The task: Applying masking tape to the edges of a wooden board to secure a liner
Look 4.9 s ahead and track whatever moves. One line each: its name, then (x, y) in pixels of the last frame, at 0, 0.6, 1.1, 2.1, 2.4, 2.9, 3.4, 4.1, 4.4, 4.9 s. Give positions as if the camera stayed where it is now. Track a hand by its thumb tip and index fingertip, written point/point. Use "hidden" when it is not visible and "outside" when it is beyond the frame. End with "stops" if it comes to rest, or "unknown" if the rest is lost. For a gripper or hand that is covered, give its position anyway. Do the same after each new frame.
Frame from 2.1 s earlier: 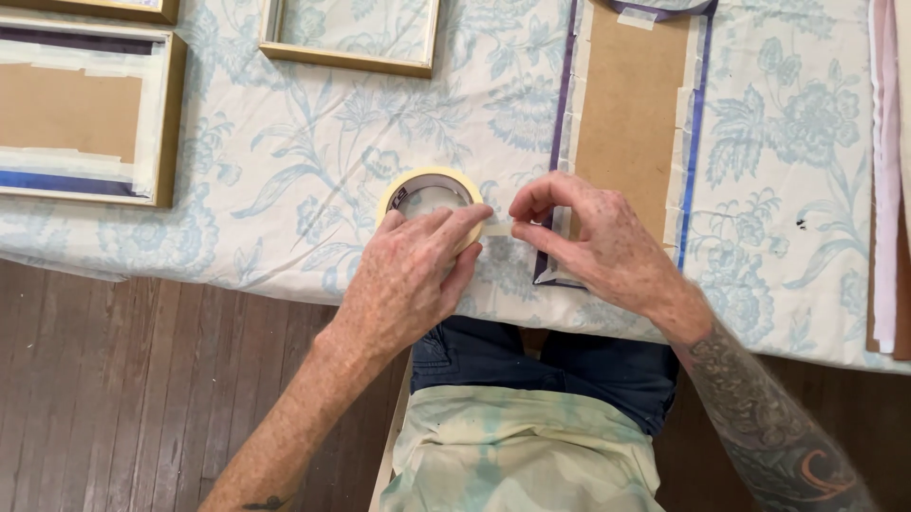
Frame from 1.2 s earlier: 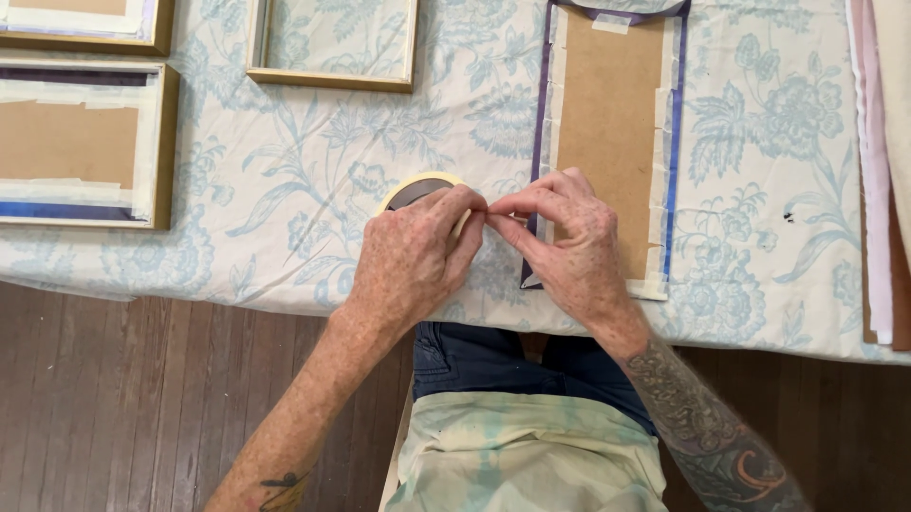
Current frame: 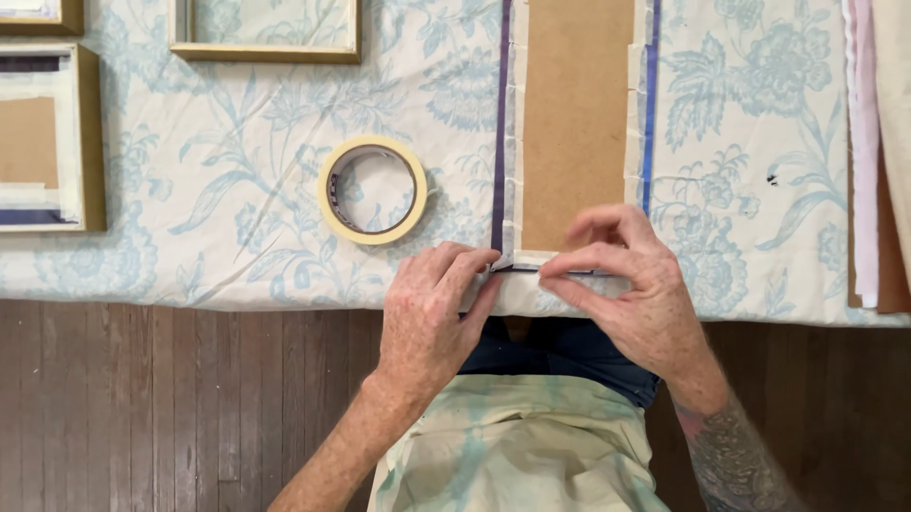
short piece of masking tape: (545, 280) (538, 250) (520, 248) (526, 248) (521, 246) (522, 241) (510, 253) (501, 262) stops
right hand: (543, 285)/(540, 271) (519, 277)/(516, 244) (508, 272)/(497, 233) (513, 270)/(510, 237) (512, 269)/(504, 233) (512, 264)/(508, 223) (521, 283)/(505, 237) (508, 265)/(528, 270) stops

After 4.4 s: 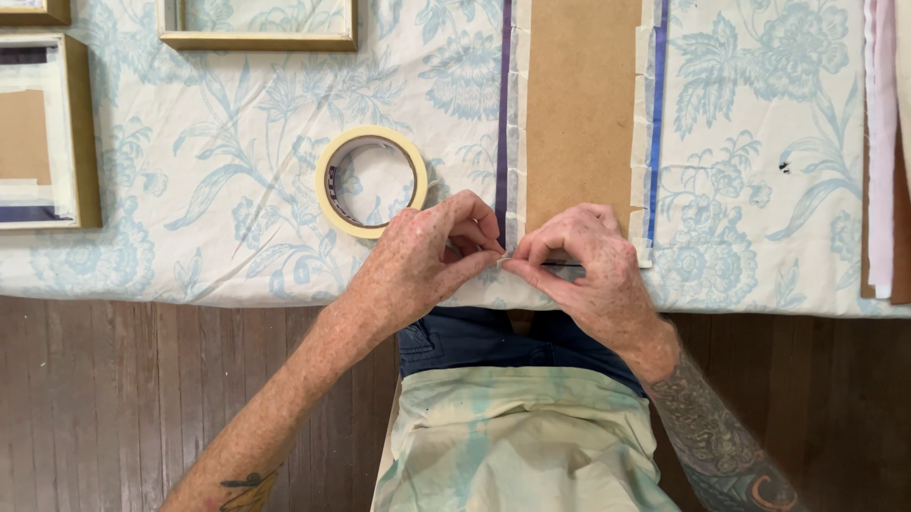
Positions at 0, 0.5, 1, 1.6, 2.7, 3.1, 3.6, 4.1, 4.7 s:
left hand: (494, 263)/(494, 239) (492, 261)/(493, 240) (494, 275)/(497, 243) (492, 268)/(495, 246) (493, 255)/(494, 243) (499, 254)/(490, 250) (504, 254)/(494, 250) (504, 244)/(497, 243) (496, 253)/(495, 243)
right hand: (509, 257)/(530, 267) (509, 256)/(529, 268) (508, 255)/(518, 255) (517, 256)/(512, 238) (506, 261)/(520, 257) (499, 259)/(523, 255) (505, 256)/(520, 250) stops

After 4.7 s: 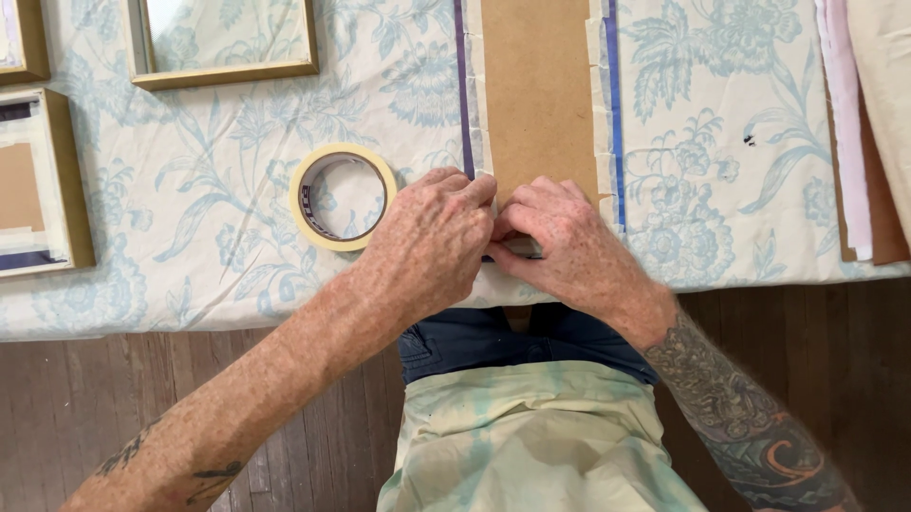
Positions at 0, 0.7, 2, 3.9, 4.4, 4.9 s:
wooden board wrapped in blue liner: (538, 98) (539, 102) (539, 100) (788, 140) (858, 291) (759, 236)
left hand: (472, 249)/(471, 238) (470, 245)/(469, 223) (472, 244)/(471, 206) (593, 343)/(563, 268) (614, 352)/(539, 250) (536, 309)/(474, 234)
right hand: (483, 251)/(496, 240) (489, 250)/(500, 234) (507, 256)/(511, 235) unknown

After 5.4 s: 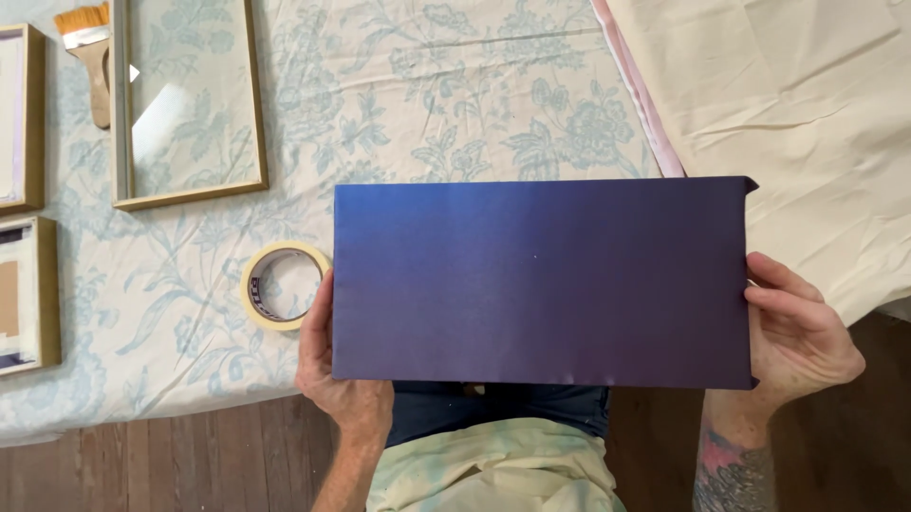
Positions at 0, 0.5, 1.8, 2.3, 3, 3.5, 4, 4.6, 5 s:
roll of masking tape: (286, 284) (286, 284) (286, 284) (286, 284) (273, 285) (262, 299) (272, 294) (291, 273) (290, 274)
wooden board wrapped in blue liner: (541, 283) (536, 340) (475, 137) (461, 208) (446, 200) stops
short piece of masking tape: hidden hidden hidden hidden hidden (342, 298) (336, 288) (437, 306) (502, 318)
left hand: (369, 312)/(322, 278) (308, 412)/(288, 356) (426, 5)/(404, 17) (445, 91)/(442, 83) (317, 323)/(308, 262) (321, 302)/(328, 286) (327, 283)/(343, 286) (348, 278)/(336, 233) (508, 325)/(505, 306)
right hand: (737, 274)/(752, 288) (757, 303)/(777, 315) (551, 336)/(547, 306) (502, 362)/(479, 341) (329, 294)/(316, 265) (356, 301)/(335, 279) (339, 290)/(338, 285) (487, 388)/(478, 360) (512, 324)/(511, 318)

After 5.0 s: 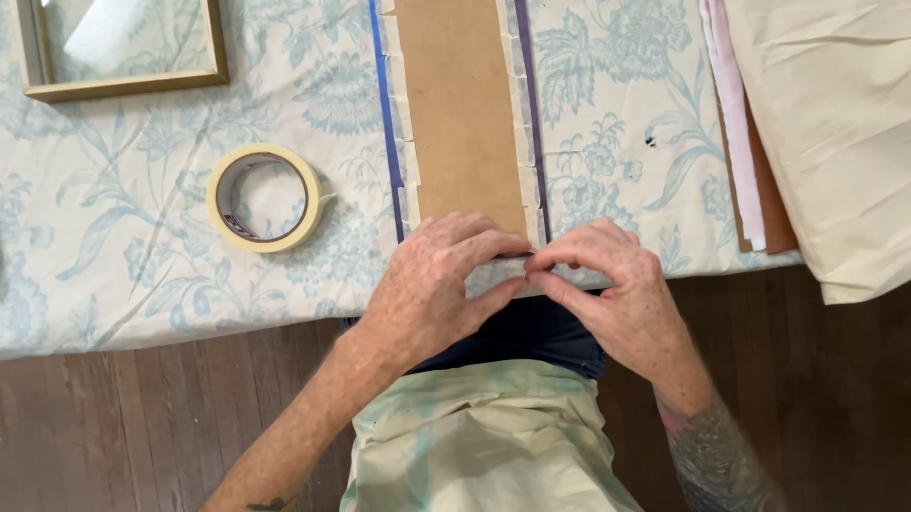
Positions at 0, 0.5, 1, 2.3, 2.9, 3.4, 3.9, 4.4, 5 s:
short piece of masking tape: (520, 266) (515, 246) (513, 253) (514, 248) (516, 248) (519, 250) (514, 251) stops
left hand: (528, 276)/(525, 253) (499, 248)/(512, 244) (513, 240)/(508, 248) (499, 244)/(506, 244) (490, 257)/(502, 242) (503, 245)/(496, 245) (502, 245)/(495, 245) (500, 259)/(498, 247) (493, 237)/(490, 239)
right hand: (530, 274)/(531, 267) (528, 255)/(524, 245) (520, 257)/(530, 226) (512, 254)/(513, 227) (518, 263)/(529, 242) (515, 259)/(530, 256) (518, 255)/(535, 249) stops

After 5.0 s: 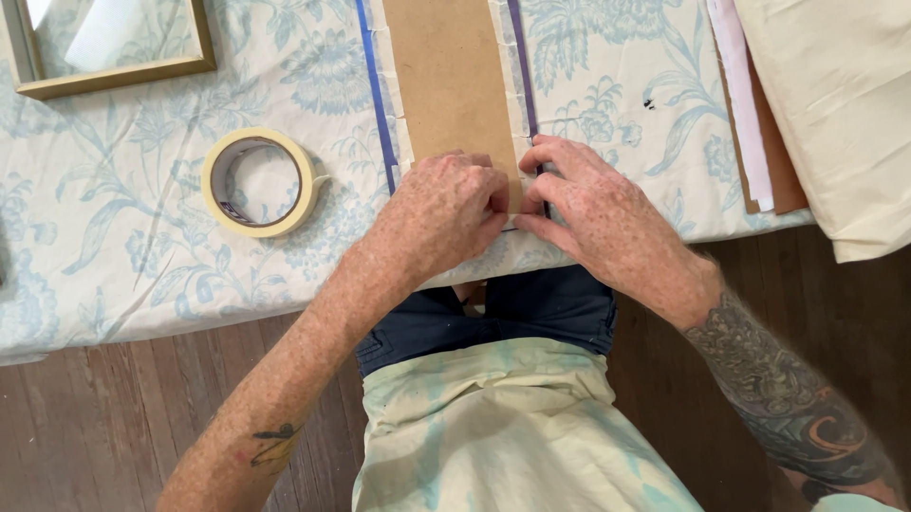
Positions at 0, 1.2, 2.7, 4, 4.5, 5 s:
wooden board wrapped in blue liner: (450, 82) (450, 81) (450, 88) (453, 90) (451, 79) (426, 93)
left hand: (496, 208)/(493, 211) (505, 216)/(496, 212) (500, 211)/(486, 204) (508, 219)/(483, 199) (482, 218)/(486, 193) (305, 239)/(281, 193)
right hand: (517, 222)/(539, 213) (519, 221)/(539, 215) (523, 214)/(540, 216) (528, 219)/(532, 193) (541, 219)/(523, 176) (342, 229)/(315, 158)

